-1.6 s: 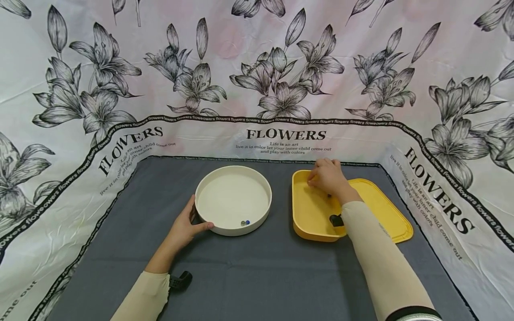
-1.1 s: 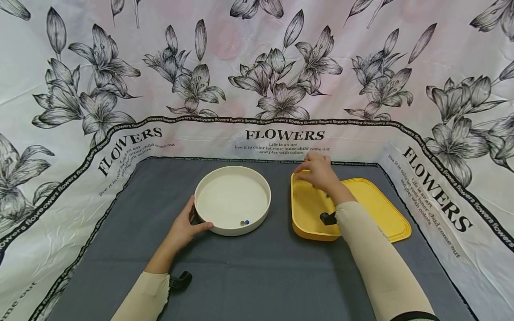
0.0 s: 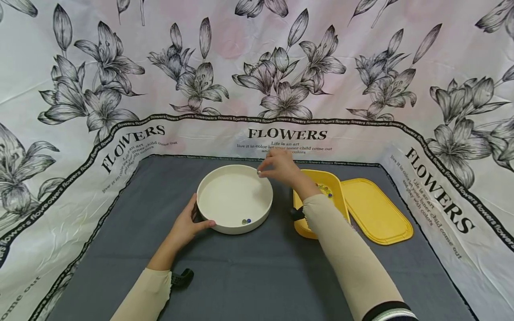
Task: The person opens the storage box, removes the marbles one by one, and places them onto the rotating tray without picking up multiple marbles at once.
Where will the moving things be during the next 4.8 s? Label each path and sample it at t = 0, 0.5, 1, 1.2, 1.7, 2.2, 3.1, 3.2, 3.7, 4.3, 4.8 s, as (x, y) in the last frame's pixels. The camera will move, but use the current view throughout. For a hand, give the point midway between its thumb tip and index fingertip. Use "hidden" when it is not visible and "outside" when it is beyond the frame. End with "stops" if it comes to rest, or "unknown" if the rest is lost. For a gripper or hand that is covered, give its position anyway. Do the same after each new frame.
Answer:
amber glass marble: (259, 173) (243, 177) (240, 223) stops
right hand: (262, 174) (247, 177) (245, 179) (250, 178) (270, 177) (291, 174) (323, 175) (323, 176) (323, 183) (322, 188) (322, 182)

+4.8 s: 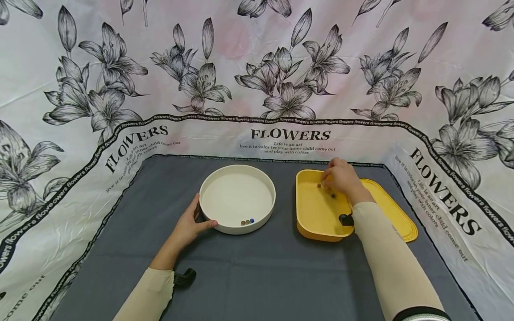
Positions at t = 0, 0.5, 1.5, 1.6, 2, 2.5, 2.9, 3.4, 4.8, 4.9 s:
green glass marble: (323, 185) (318, 177) (288, 180) (285, 181) (271, 182) (256, 186) (238, 223) stops
right hand: (325, 183) (320, 177) (291, 180) (288, 181) (274, 184) (260, 188) (254, 189) (275, 182) (329, 180) (330, 181)

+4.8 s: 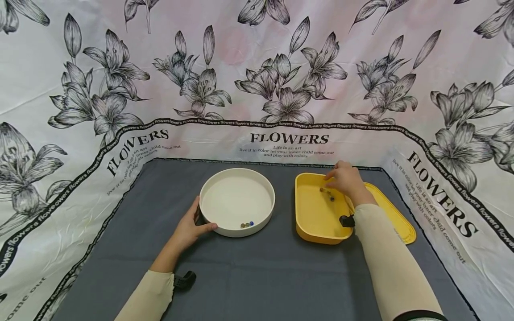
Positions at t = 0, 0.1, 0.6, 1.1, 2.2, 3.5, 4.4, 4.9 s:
pinkish-brown glass marble: (328, 193) (328, 193) (327, 192) (328, 192) (316, 177) (258, 189) (238, 222) (238, 222)
right hand: (328, 183) (328, 184) (329, 190) (330, 194) (319, 179) (261, 191) (293, 181) (318, 180)

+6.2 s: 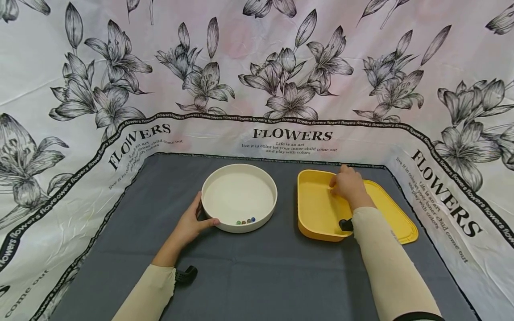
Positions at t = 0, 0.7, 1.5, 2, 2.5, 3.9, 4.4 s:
red-brown glass marble: (332, 190) (324, 185) (313, 179) (292, 186) (260, 190) (235, 215) (235, 215)
right hand: (334, 189) (333, 190) (317, 179) (296, 186) (264, 190) (296, 193) (320, 216)

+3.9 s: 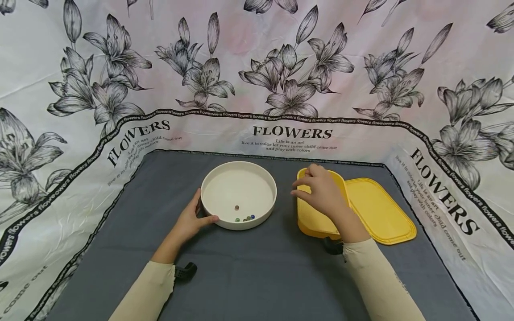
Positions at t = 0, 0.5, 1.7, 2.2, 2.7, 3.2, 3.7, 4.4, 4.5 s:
right hand: (296, 190) (320, 213) (331, 229) (338, 227) (337, 224) (322, 217) (307, 210) (270, 198) (266, 195)

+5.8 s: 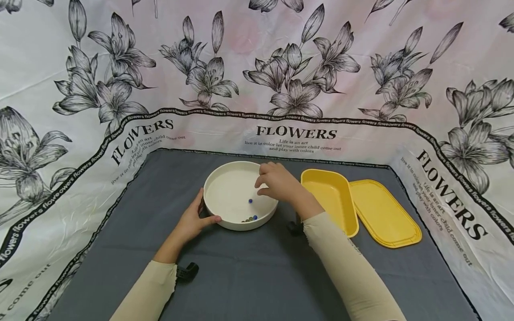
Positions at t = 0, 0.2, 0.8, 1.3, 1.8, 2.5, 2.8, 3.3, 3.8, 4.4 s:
right hand: (261, 191) (269, 189) (305, 194) (319, 206) (332, 220) (327, 228) (316, 227) (313, 221) (337, 227) (346, 227)

